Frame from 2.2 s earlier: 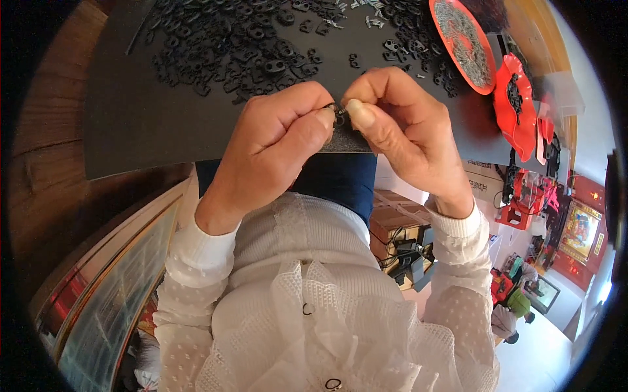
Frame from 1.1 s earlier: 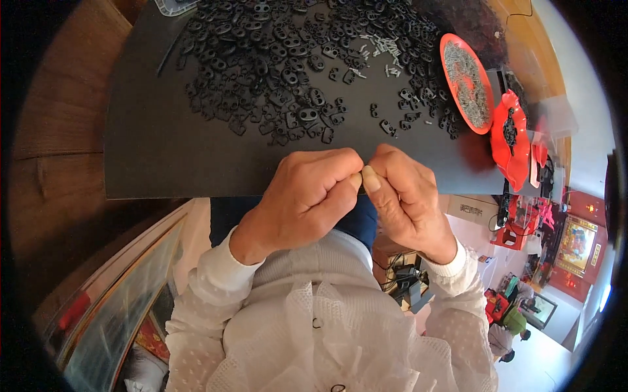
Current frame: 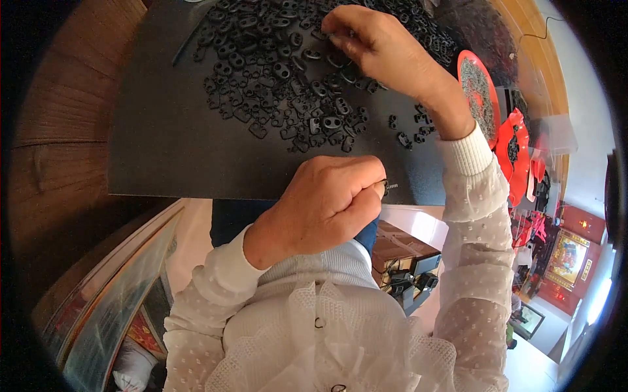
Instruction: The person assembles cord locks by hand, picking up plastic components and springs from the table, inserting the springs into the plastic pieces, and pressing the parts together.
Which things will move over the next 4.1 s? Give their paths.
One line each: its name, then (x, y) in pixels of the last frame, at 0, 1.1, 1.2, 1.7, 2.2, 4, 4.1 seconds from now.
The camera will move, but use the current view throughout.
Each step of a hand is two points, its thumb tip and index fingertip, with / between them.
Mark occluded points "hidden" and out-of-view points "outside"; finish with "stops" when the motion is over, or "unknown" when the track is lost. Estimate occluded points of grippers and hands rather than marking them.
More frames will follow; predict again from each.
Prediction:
black plastic cord lock plunger: (385, 187) (384, 186) (384, 185) (369, 166) (373, 168) (382, 165) (380, 163)
small metal spring: (392, 186) (393, 184) (392, 182) (378, 161) (381, 166) hidden hidden
black oval cord lock housing: hidden hidden hidden (387, 139) (396, 159) (387, 153) (390, 153)
left hand: (374, 186)/(367, 191) (372, 186)/(367, 189) (373, 184)/(368, 187) (359, 161)/(360, 180) (364, 164)/(359, 183) (371, 167)/(369, 186) (370, 165)/(369, 184)
right hand: (339, 35)/(333, 25) (317, 48)/(324, 44) (318, 53)/(325, 45) (395, 120)/(390, 142) (403, 141)/(396, 158) (387, 166)/(387, 145) (384, 173)/(389, 142)

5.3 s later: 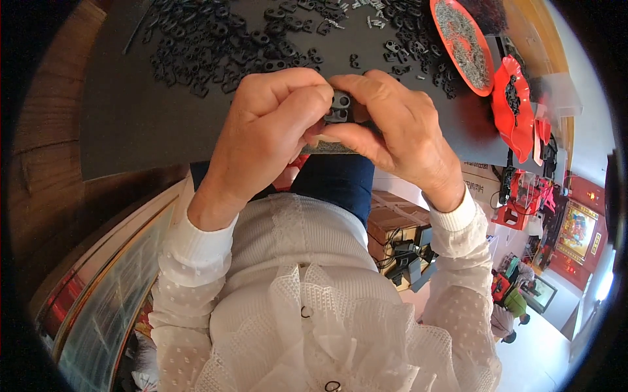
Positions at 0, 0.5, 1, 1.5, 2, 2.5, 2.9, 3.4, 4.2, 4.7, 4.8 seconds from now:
black plastic cord lock plunger: (339, 115) hidden hidden hidden hidden hidden hidden hidden (309, 79) hidden hidden
black plastic cord lock plunger: hidden hidden hidden hidden hidden hidden (343, 36) (345, 30) (309, 79) (327, 100) (328, 98)
left hand: (318, 97)/(320, 124) (326, 73)/(330, 106) (290, 61)/(313, 93) (238, 77)/(260, 98) (340, 121)/(334, 139) (340, 121)/(329, 135) (339, 116)/(332, 135) (338, 117)/(325, 132) (309, 84)/(326, 88) (322, 104)/(332, 111) (321, 101)/(331, 110)
right hand: (329, 141)/(342, 90) (335, 82)/(346, 98) (375, 73)/(381, 94) (375, 100)/(391, 105) (402, 75)/(418, 76) (352, 37)/(349, 23) (361, 43)/(353, 29) (366, 38)/(374, 33) (339, 105)/(324, 76) (378, 76)/(382, 65) (392, 58)/(394, 46)

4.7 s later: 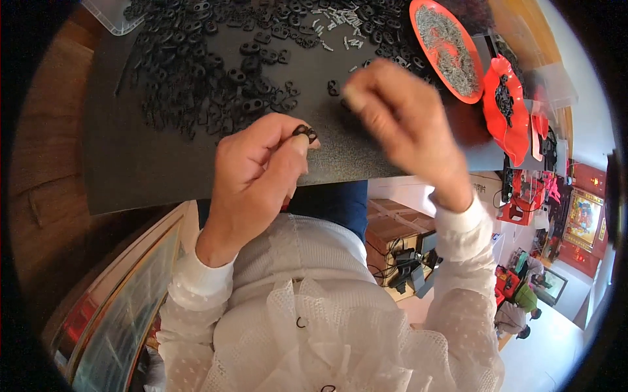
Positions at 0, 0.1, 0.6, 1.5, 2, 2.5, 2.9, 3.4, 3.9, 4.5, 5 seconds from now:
black plastic cord lock plunger: (305, 134) (305, 132) (304, 129) (306, 127) (309, 129) (308, 134) (305, 138) (289, 135) (293, 156) (301, 157) (302, 154)
small metal spring: (352, 69) (352, 69) hidden hidden (317, 119) (317, 123) (317, 126) (296, 119) (304, 147) (314, 150) (317, 148)
left hand: (300, 139)/(311, 144) (299, 136)/(309, 144) (297, 130)/(306, 141) (299, 130)/(313, 138) (302, 135)/(313, 145) (304, 140)/(309, 151) (301, 143)/(310, 153) (279, 135)/(294, 145) (280, 153)/(289, 165) (286, 160)/(290, 165) (289, 159)/(289, 166)
right hand: (355, 104)/(360, 91) (372, 80)/(373, 66) (357, 58)/(359, 51) (318, 109)/(322, 112) (318, 117)/(329, 118) (311, 130)/(325, 132) (380, 92)/(370, 100) (380, 102)/(379, 92) (308, 75)/(311, 60) (294, 42)/(291, 31) (259, 19)/(263, 18)

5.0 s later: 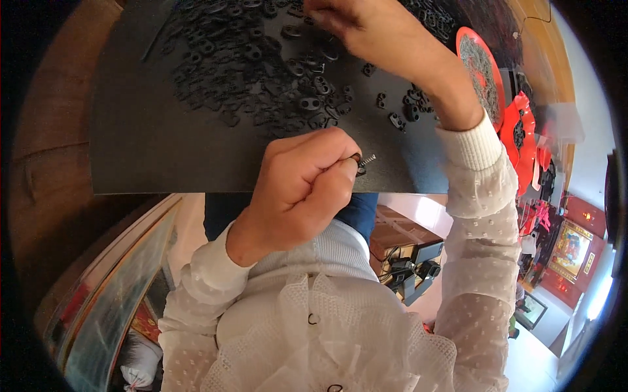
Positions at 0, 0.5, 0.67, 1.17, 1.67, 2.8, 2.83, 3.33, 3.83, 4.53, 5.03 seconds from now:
black plastic cord lock plunger: (358, 165) (358, 163) (359, 164) (343, 162) (340, 163) (331, 152) (329, 151) (339, 158) (358, 164) (367, 161) (368, 159)
small metal spring: (368, 160) (369, 159) (369, 159) (353, 154) (349, 153) (338, 140) (338, 138) (349, 148) (368, 157) (373, 161) hidden
black oval cord lock housing: hidden hidden (275, 28) (358, 123) (352, 137) (349, 154) (351, 152) (380, 134) (389, 158) (383, 159) (382, 154)
left hand: (345, 167)/(343, 174) (347, 164)/(345, 171) (347, 163)/(346, 170) (328, 160)/(344, 165) (321, 159)/(343, 166) (311, 143)/(335, 157) (310, 141)/(335, 155) (324, 148)/(335, 170) (347, 156)/(344, 179) (356, 157)/(350, 177) (358, 160)/(353, 177)
right hand: (329, 17)/(331, 17) (304, 32)/(304, 21) (306, 33)/(303, 22) (358, 104)/(355, 113) (359, 123)/(346, 121) (360, 159)/(352, 152) (359, 162)/(349, 154) (394, 112)/(386, 145) (395, 140)/(400, 167) (383, 146)/(394, 165) (383, 142)/(402, 163)

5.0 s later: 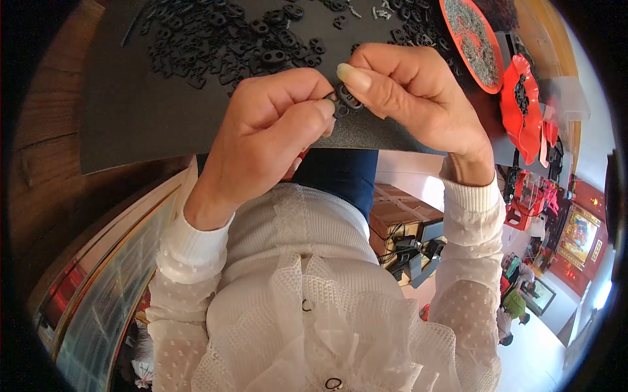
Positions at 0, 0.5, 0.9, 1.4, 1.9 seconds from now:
black plastic cord lock plunger: (336, 104) (338, 100) (343, 104) (346, 117) (336, 135)
black oval cord lock housing: (349, 96) (340, 83) (348, 91) (348, 107) (342, 125)
left hand: (323, 105)/(321, 126) (322, 93)/(329, 118) (321, 96)/(327, 127) (325, 100)/(316, 128) (325, 103)/(309, 136)
right hand: (344, 78)/(378, 108) (336, 91)/(363, 95) (336, 121)/(351, 75) (338, 138)/(356, 98) (326, 150)/(361, 119)

